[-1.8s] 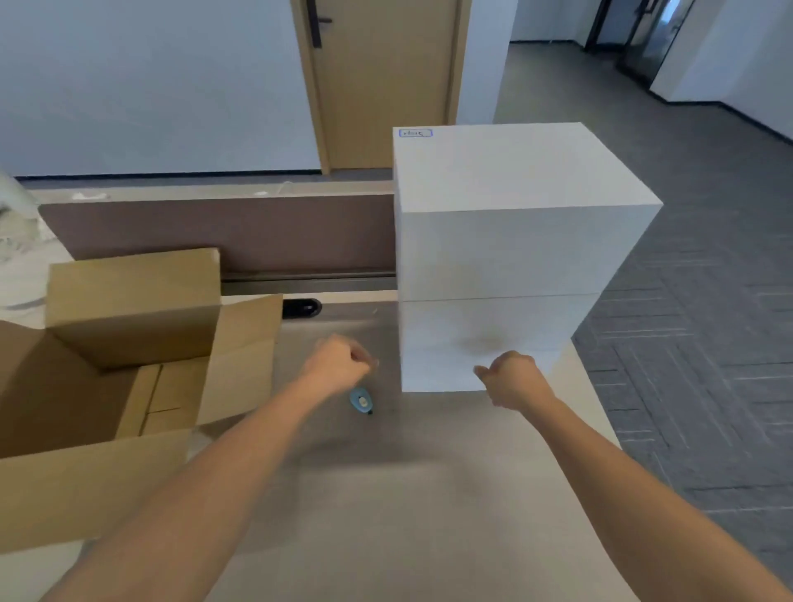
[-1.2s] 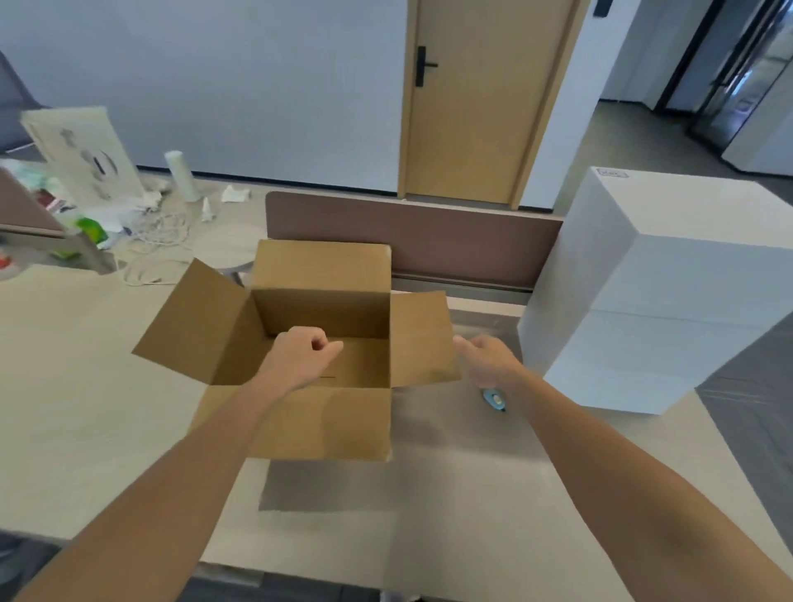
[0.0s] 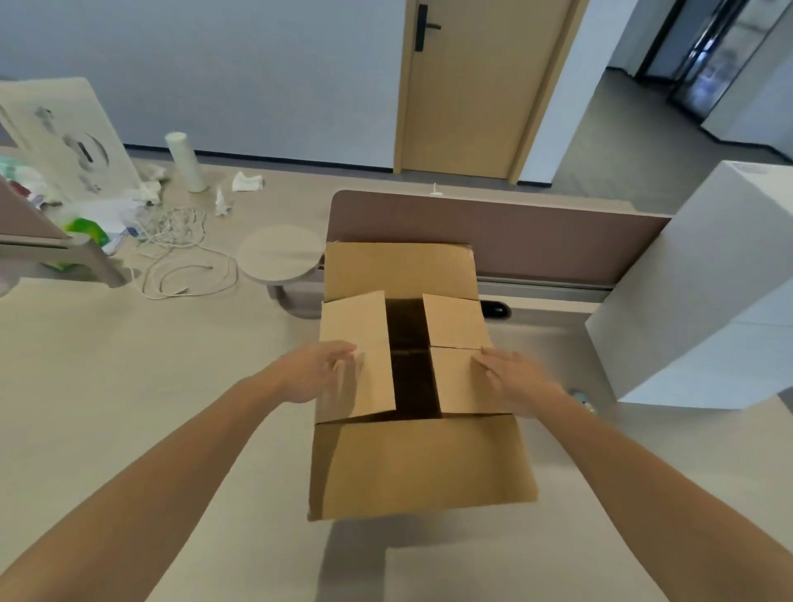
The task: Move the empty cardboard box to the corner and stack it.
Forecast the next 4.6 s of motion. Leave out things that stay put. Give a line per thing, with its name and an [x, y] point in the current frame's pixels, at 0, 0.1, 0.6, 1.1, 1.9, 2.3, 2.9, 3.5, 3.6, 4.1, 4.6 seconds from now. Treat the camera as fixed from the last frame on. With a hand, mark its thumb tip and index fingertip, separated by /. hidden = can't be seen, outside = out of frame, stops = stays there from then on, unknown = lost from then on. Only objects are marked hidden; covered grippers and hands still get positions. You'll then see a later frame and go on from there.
brown cardboard box: [409, 379] [410, 378] [404, 369] [408, 362] [411, 372] [408, 377] [399, 378] [413, 386] [428, 390] [629, 483] outside
left hand: [339, 369]/[355, 346] [334, 397]/[360, 374] [326, 439]/[345, 396] [330, 395]/[316, 372] [333, 385]/[326, 375] [342, 369]/[331, 327] [383, 355]/[365, 327] [374, 344]/[353, 348] [385, 346]/[363, 344] [619, 420]/[574, 404] outside
right hand: [487, 369]/[477, 353] [501, 381]/[482, 358] [487, 366]/[484, 368] [488, 290]/[490, 310] [487, 251]/[471, 279] [454, 356]/[462, 329] [437, 362]/[449, 331] [496, 356]/[499, 362] [515, 368]/[518, 380] outside outside

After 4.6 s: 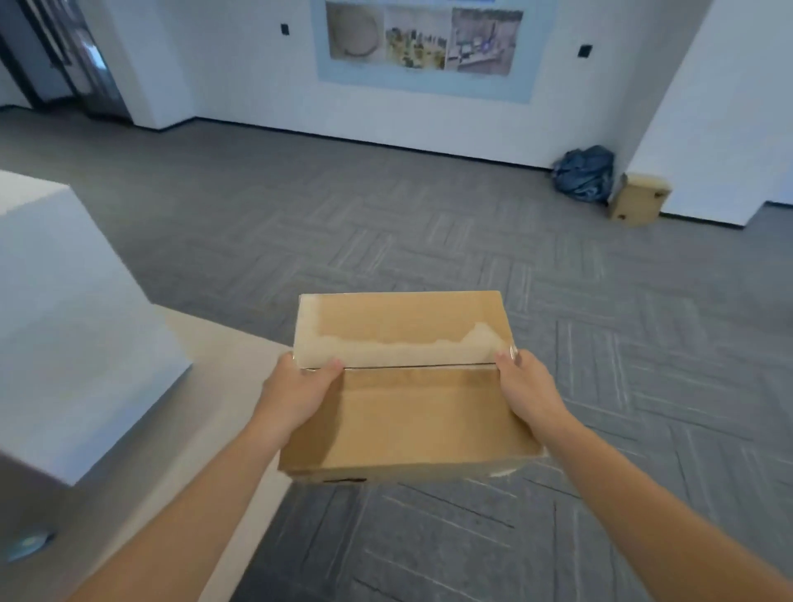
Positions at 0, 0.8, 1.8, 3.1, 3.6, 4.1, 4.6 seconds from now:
brown cardboard box: [406, 382] [634, 212] [695, 125] [705, 121] [675, 155] [665, 164] [654, 170]
left hand: [343, 357]/[329, 360] [602, 185]/[580, 192] [675, 110]/[661, 117] [690, 113]/[681, 117] [659, 150]/[650, 153] [649, 157]/[644, 161] [630, 179]/[626, 181]
right hand: [503, 345]/[499, 359] [711, 203]/[704, 219] [747, 116]/[745, 127] [735, 114]/[734, 122] [698, 151]/[699, 158] [687, 162]/[687, 168] [687, 183]/[683, 183]

